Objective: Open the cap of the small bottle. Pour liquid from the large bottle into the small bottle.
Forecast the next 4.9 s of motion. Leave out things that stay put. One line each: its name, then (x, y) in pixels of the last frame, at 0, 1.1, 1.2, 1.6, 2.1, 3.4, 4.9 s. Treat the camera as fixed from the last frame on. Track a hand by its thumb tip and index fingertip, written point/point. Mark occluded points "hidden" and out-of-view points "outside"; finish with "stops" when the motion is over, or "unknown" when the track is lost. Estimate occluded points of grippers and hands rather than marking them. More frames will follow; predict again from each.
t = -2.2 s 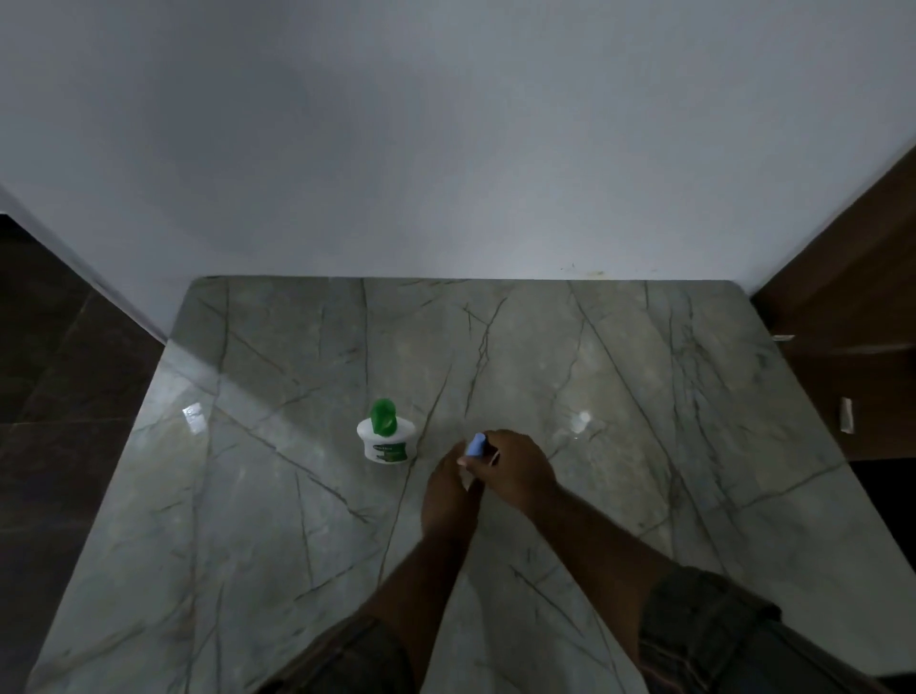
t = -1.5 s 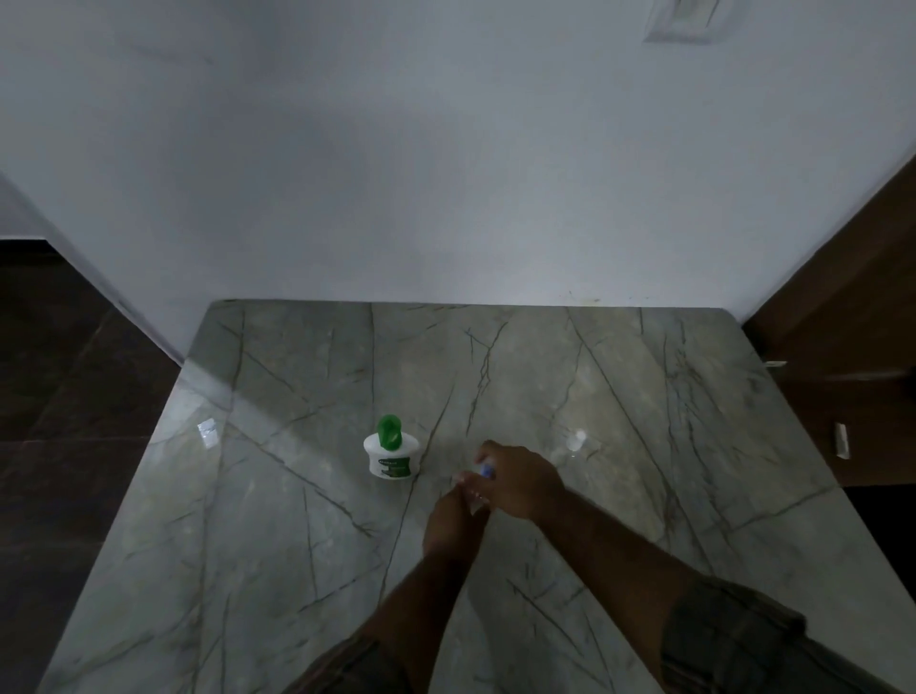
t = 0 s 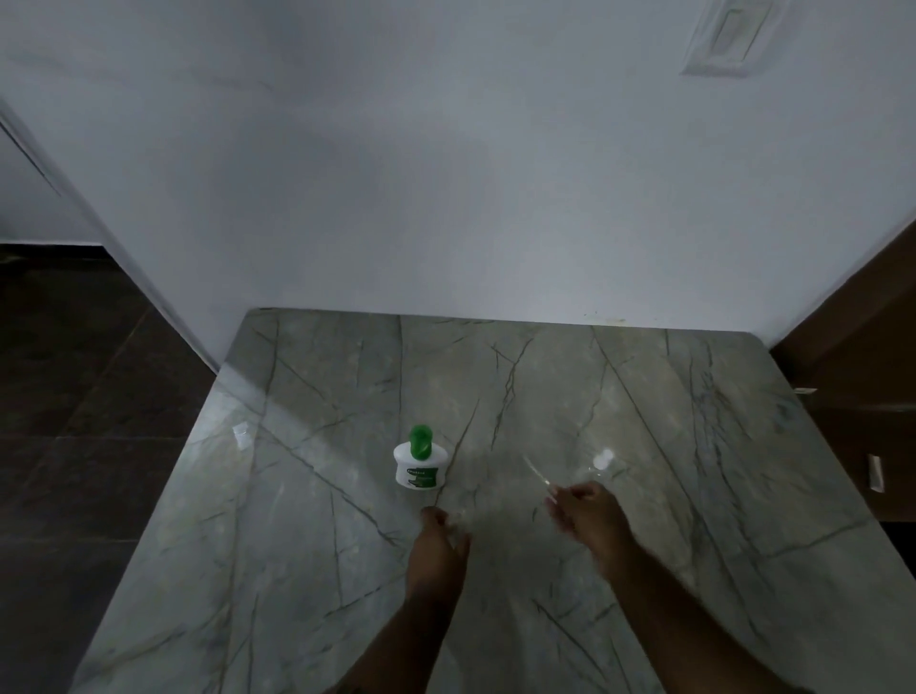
small clear bottle: (457, 535) (444, 536) (438, 530) (409, 502) (405, 484) (413, 482) (415, 482)
blue spray cap with dip tube: (558, 495) (577, 494) stops
left hand: (469, 533)/(451, 520) (460, 538)/(437, 524) (456, 532)/(432, 517) (422, 504)/(404, 487) (419, 477)/(419, 470) (424, 484)/(420, 470) (427, 483)/(429, 478)
right hand: (546, 496)/(560, 505) (538, 517)/(579, 502) (543, 518)/(582, 504) (408, 441)/(428, 409) (404, 444)/(414, 425) (404, 445)/(412, 430) (415, 437)/(417, 434)

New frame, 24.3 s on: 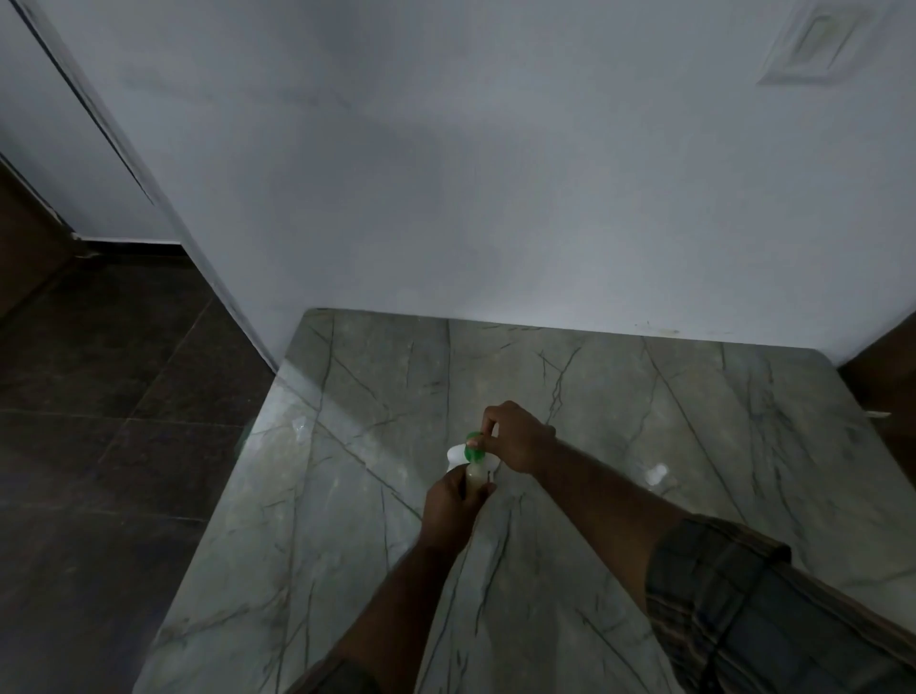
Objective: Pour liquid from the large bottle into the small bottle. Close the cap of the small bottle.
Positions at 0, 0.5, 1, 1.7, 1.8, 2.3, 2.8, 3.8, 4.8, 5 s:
small clear bottle: (475, 478) (478, 479) (475, 477) (476, 474) (475, 475) (475, 476) (489, 494) (526, 494) (532, 497) (536, 498)
blue spray cap with dip tube: hidden hidden hidden hidden hidden hidden (641, 513) (601, 488) (567, 452) (555, 472)
left hand: (487, 482)/(483, 479) (491, 484)/(486, 477) (491, 486)/(487, 476) (490, 482)/(487, 471) (490, 482)/(487, 472) (490, 487)/(485, 476) (508, 509)/(502, 497) (543, 503)/(535, 491) (551, 505)/(544, 489) (555, 507)/(553, 496)
right hand: (470, 440)/(485, 437) (472, 439)/(487, 438) (471, 435)/(490, 438) (472, 438)/(486, 441) (473, 440)/(487, 442) (470, 436)/(485, 440) (651, 528)/(665, 523) (593, 494)/(594, 483) (569, 463)/(563, 453) (557, 480)/(548, 466)

